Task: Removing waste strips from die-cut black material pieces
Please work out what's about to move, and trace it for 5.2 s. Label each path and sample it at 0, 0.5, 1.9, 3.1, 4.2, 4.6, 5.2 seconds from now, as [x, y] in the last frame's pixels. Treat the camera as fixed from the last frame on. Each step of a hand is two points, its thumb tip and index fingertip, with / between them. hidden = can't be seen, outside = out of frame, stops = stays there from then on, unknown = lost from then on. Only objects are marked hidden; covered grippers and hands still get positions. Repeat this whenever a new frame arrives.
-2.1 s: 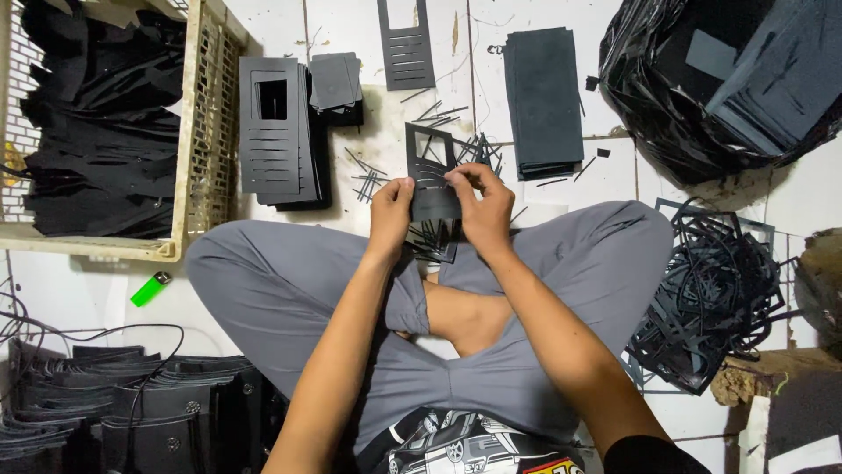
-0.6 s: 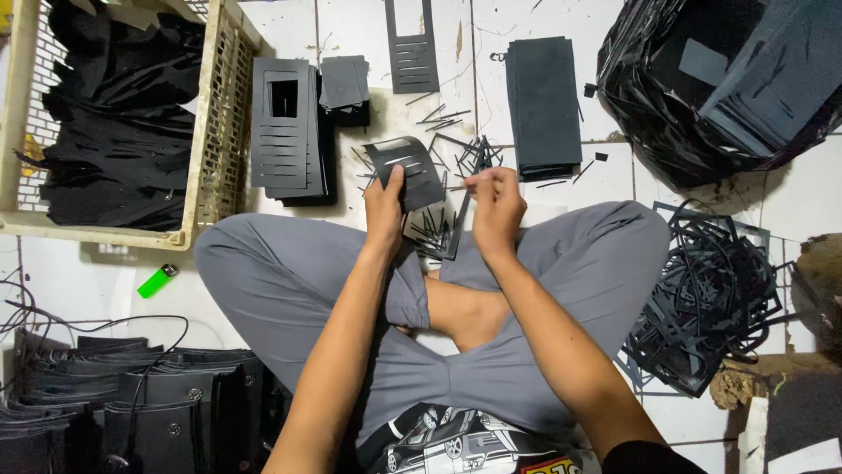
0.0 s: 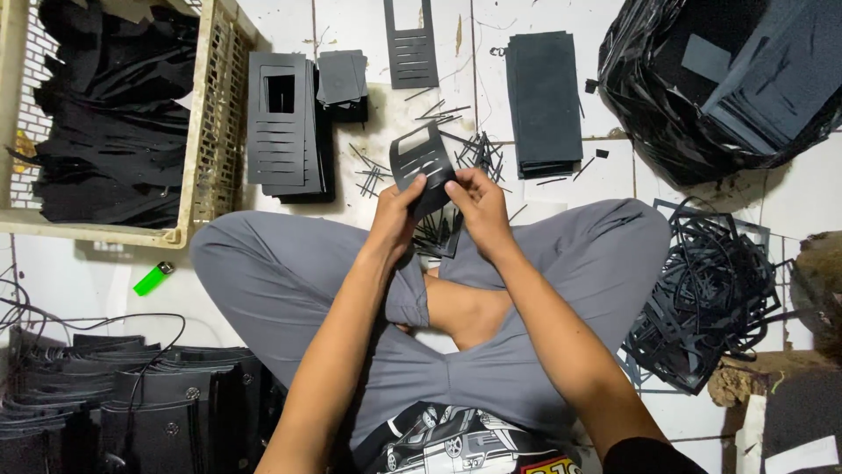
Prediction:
left hand: [420, 175]/[428, 182] [434, 176]/[433, 194] [411, 171]/[412, 177] [437, 187]/[435, 191] [426, 184]/[431, 192] [429, 185]/[428, 182] [398, 198]/[403, 192]
right hand: [447, 185]/[446, 178] [444, 179]/[446, 172] [448, 196]/[458, 208] [437, 198]/[437, 201] [443, 185]/[448, 189] [491, 177]/[491, 176] [455, 182]/[455, 165]

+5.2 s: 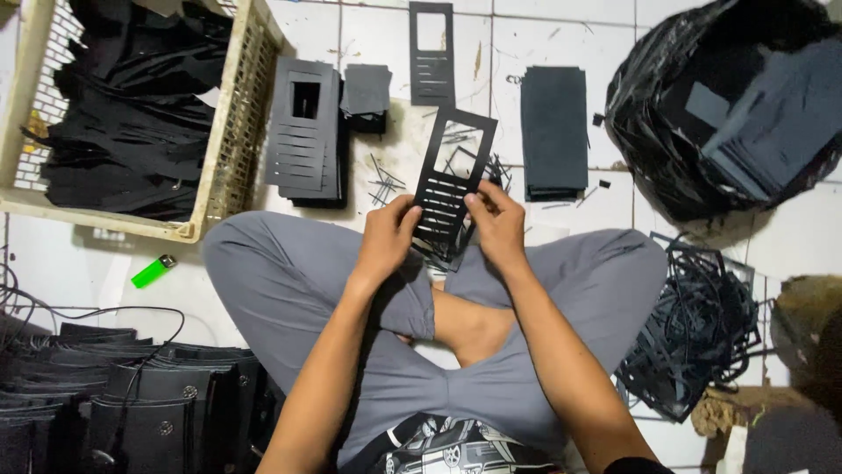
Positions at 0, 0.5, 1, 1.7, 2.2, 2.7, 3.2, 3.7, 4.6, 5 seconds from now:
black slotted panel with window: [450, 178] [285, 120] [305, 127] stops
thin black rectangular border offcut: [463, 224] [463, 224] [446, 213] [453, 217] [597, 277] [723, 339] hidden hidden hidden hidden
left hand: [418, 210]/[422, 205] [246, 161]/[221, 134] [354, 180]/[351, 162] [448, 232]/[459, 214] [590, 288]/[601, 275] [681, 347]/[697, 343] [541, 207]/[549, 200] [535, 181]/[535, 182] [520, 182]/[521, 179] [508, 183]/[512, 181]
right hand: [471, 200]/[473, 184] [311, 134]/[323, 116] [466, 203]/[472, 198] [457, 222]/[464, 208] [650, 296]/[659, 282] [738, 368]/[757, 362] [592, 185]/[603, 171] [578, 179]/[586, 168] [583, 186]/[579, 178] [574, 198]/[575, 166]

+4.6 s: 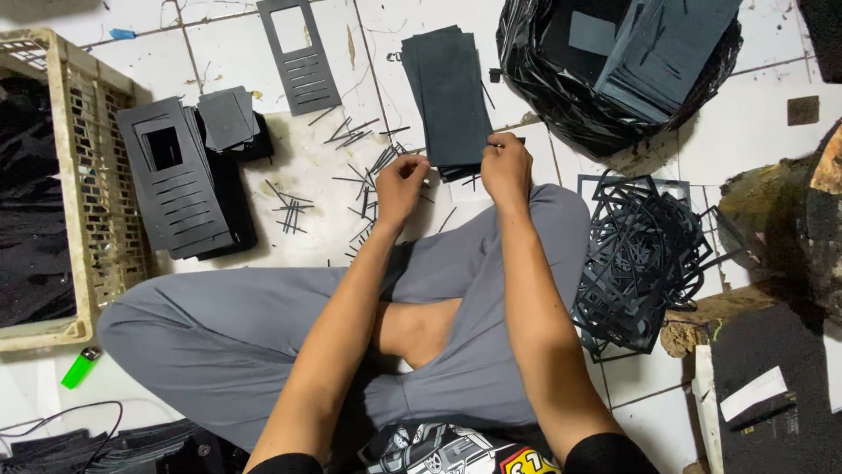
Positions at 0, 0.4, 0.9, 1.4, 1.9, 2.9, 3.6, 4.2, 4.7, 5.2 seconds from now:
black die-cut panel: [450, 99] [446, 106] [414, 158] [366, 242] [361, 231] [369, 221] [366, 234] [380, 219] [375, 233] [375, 244]
left hand: [426, 166]/[427, 161] [410, 172]/[415, 169] [380, 178]/[387, 178] [346, 209]/[355, 208] [342, 198]/[352, 197] [352, 199]/[368, 205] [326, 204]/[341, 204] [349, 197]/[361, 190] [376, 217]/[369, 218] [388, 227]/[382, 225]
right hand: [491, 152]/[489, 143] [480, 171]/[473, 136] [444, 183]/[430, 170] [382, 207]/[378, 198] [358, 224]/[358, 206] [356, 210]/[361, 182] [250, 135]/[261, 116] [396, 195]/[394, 189] [393, 213]/[393, 200] [384, 211]/[385, 215]

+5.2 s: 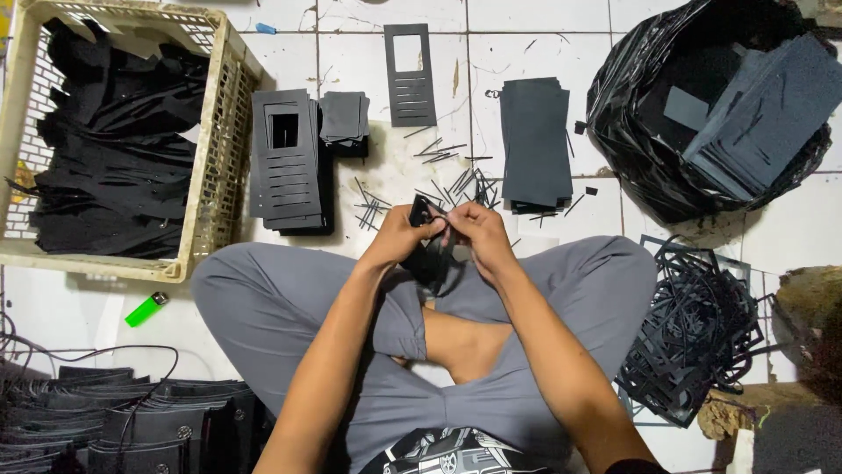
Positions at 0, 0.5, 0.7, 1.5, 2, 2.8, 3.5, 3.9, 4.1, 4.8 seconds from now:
black die-cut panel: [430, 245] [435, 249] [437, 263] [437, 259] [436, 241] [478, 237] [418, 206] [409, 201] [410, 198] [436, 192]
thin black rectangular border offcut: hidden hidden hidden [438, 265] [418, 234] [437, 258] stops
left hand: [453, 228]/[446, 226] [429, 205]/[436, 216] [445, 237]/[442, 251] [446, 240]/[443, 242] [408, 191]/[422, 189] [451, 236]/[452, 213] [436, 221]/[420, 212] [418, 204]/[413, 203] [416, 197]/[409, 194] [412, 200]/[422, 205]
right hand: [450, 214]/[450, 218] [461, 217]/[456, 211] [444, 230]/[434, 213] [445, 220]/[442, 225] [489, 187]/[442, 188] [506, 186]/[487, 190] [446, 227]/[444, 228] [442, 254]/[431, 218] [444, 251]/[437, 225] [457, 210]/[456, 216]

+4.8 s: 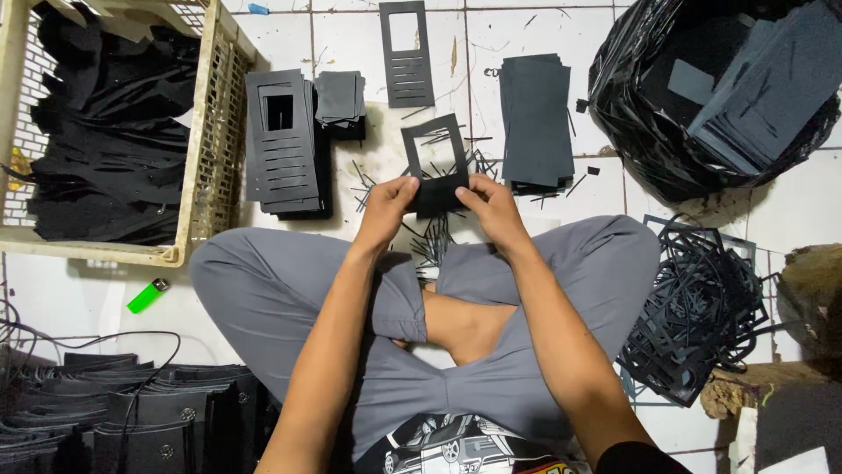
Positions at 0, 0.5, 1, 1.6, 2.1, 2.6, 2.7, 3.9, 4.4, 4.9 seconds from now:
black die-cut panel: [437, 174] [431, 185] [431, 195] [413, 178] [424, 192] [421, 184] [423, 189] [427, 207] [426, 212] [434, 190]
left hand: [412, 182]/[423, 187] [406, 181]/[416, 188] [419, 187]/[429, 195] [410, 179]/[414, 186] [423, 181]/[419, 174] [428, 186]/[419, 178] [433, 191]/[424, 192] [421, 187]/[424, 194] [416, 182]/[421, 192] [417, 180]/[426, 190]
right hand: [458, 191]/[457, 198] [472, 185]/[471, 178] [439, 191]/[435, 186] [451, 189]/[437, 192] [442, 197]/[440, 199] [440, 194]/[436, 197] [439, 197]/[438, 198] [427, 203]/[425, 203] [431, 200]/[426, 194] [444, 186]/[437, 181]

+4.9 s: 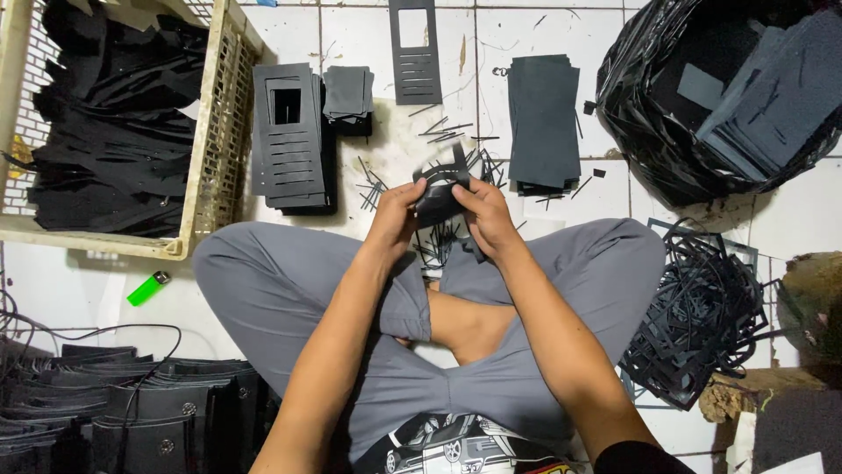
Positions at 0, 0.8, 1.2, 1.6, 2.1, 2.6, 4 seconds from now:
left hand: [424, 178]/[432, 188] [441, 190]/[439, 185] [437, 191]/[434, 198] [422, 175]/[428, 179] [433, 182]/[439, 187] stops
right hand: [451, 185]/[444, 179] [442, 189]/[473, 156] [443, 191]/[444, 186] [479, 175]/[472, 171] [455, 184]/[456, 188] [436, 196]/[441, 200] [442, 196]/[442, 199]

